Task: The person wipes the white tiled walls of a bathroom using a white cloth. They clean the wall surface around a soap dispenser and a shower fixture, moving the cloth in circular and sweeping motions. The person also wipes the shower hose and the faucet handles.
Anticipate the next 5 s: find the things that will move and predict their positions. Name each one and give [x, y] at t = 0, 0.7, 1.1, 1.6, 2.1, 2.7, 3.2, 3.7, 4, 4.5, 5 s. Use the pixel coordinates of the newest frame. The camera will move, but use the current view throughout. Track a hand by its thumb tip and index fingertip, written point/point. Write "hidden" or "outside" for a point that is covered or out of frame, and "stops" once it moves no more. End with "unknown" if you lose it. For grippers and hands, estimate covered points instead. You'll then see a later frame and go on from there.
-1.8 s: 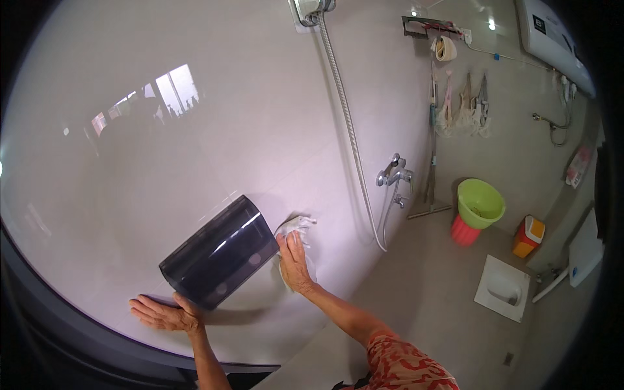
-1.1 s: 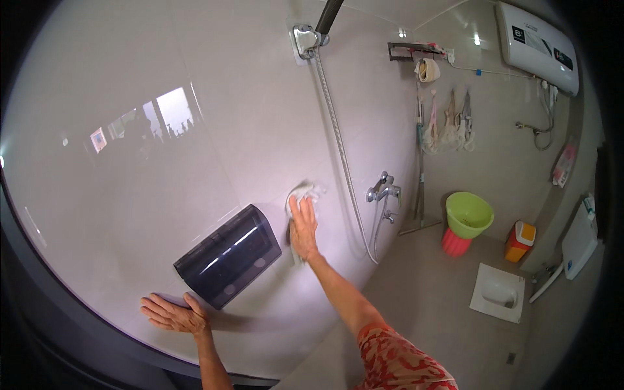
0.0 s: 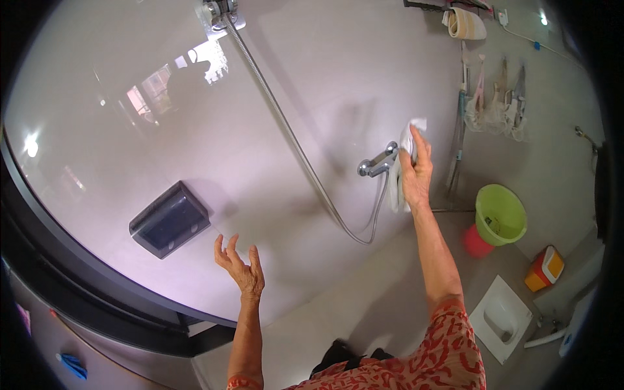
white cleaning cloth: [404, 156] [311, 118] [327, 71] [307, 56] [315, 32] [332, 34] [340, 12] [382, 19] [404, 34] [403, 38] [364, 62]
left hand: [252, 246]/[234, 237] [313, 172]/[287, 163] [339, 134]/[307, 120] unknown
right hand: [403, 153]/[409, 128] [296, 138]/[284, 126] [326, 90]/[314, 80] [303, 76]/[291, 67] [310, 47]/[303, 34] [324, 53]/[318, 38] [331, 25]/[326, 12] [379, 18]/[376, 6] [401, 32]/[401, 18] [399, 45]/[401, 29] [357, 76]/[350, 62]

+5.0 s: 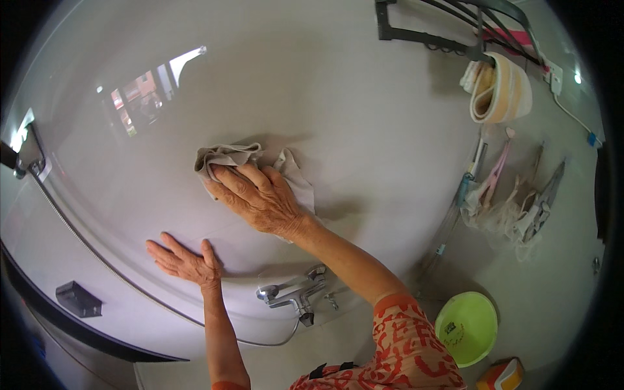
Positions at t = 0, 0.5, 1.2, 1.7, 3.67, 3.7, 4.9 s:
white cleaning cloth: [255, 168] [363, 92] [424, 141] [377, 138] [359, 185] [351, 184] [261, 123]
right hand: [236, 196]/[217, 177] [355, 100]/[348, 73] [435, 118]/[446, 102] [361, 142]/[380, 117] [364, 177]/[377, 156] [357, 178]/[368, 155] [274, 105]/[248, 80]

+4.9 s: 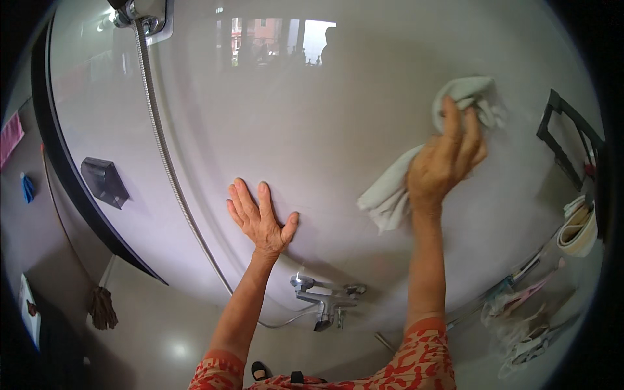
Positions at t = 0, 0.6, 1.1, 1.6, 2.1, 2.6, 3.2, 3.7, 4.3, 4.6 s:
white cleaning cloth: [432, 144] [307, 212] [300, 176] [235, 142] [244, 223] [289, 211] [282, 184] [288, 250] [362, 252] [296, 228]
left hand: [299, 211]/[262, 182] [295, 231]/[251, 186] [263, 294]/[263, 288] [245, 306]/[246, 304] [237, 316]/[239, 314] [246, 325]/[246, 323] [263, 333]/[261, 330] [272, 333]/[271, 330] [269, 342]/[267, 339] [268, 341]/[268, 338]
right hand: [448, 136]/[446, 101] [306, 234]/[296, 224] [300, 194]/[283, 187] [226, 161]/[214, 145] [245, 241]/[239, 232] [291, 230]/[272, 223] [270, 200]/[259, 188] [298, 263]/[286, 259] [364, 264]/[350, 261] [294, 251]/[284, 244]

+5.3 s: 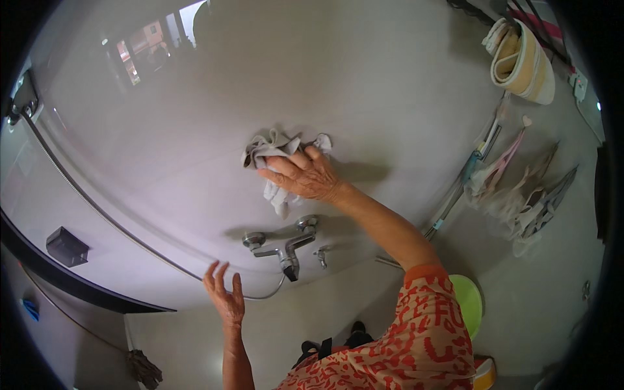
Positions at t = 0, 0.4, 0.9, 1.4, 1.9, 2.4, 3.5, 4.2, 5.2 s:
white cleaning cloth: [280, 154] [361, 105] [423, 102] [371, 48] [440, 109] [449, 116] [439, 103] [457, 123] [438, 123]
left hand: [237, 276]/[227, 265] [274, 205]/[245, 178] [308, 147]/[286, 118] [306, 147]/[281, 120] [302, 146]/[275, 120] [304, 145]/[276, 119] [299, 147]/[268, 121] stops
right hand: [279, 175]/[263, 167] [354, 130]/[349, 112] [414, 106]/[430, 85] [362, 67]/[362, 44] [454, 95]/[462, 82] [450, 119]/[465, 110] [446, 88]/[450, 82] [456, 123]/[467, 118] [424, 134]/[437, 123]

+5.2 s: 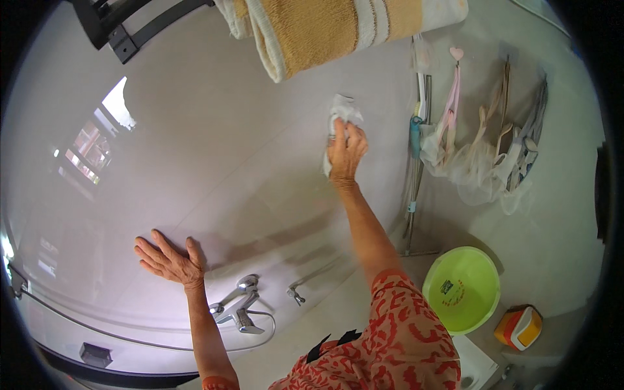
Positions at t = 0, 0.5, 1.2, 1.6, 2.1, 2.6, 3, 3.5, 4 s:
white cleaning cloth: [341, 119] [372, 167] [217, 205] [254, 137] [356, 146] [330, 165] [218, 214] [313, 200] [314, 240]
right hand: [332, 138]/[338, 121] [371, 164]/[384, 154] [222, 230]/[206, 223] [267, 160]/[250, 149] [352, 150]/[363, 134] [321, 174]/[338, 158] [223, 241]/[208, 233] [303, 215]/[313, 198] [329, 231]/[326, 235]

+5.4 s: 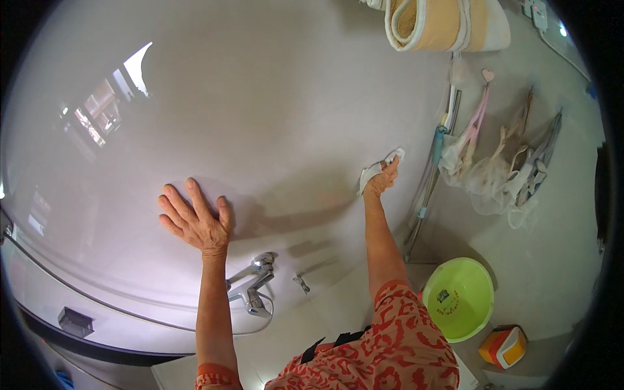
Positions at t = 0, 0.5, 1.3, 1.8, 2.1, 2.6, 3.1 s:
white cleaning cloth: [377, 168] [259, 163] [365, 79] [315, 61] [319, 48] [391, 97] [372, 80]
right hand: [382, 165]/[395, 155] [249, 198]/[243, 180] [366, 88]/[368, 68] [310, 95]/[307, 71] [322, 77]/[310, 58] [403, 75]/[406, 61] [364, 93]/[371, 74]

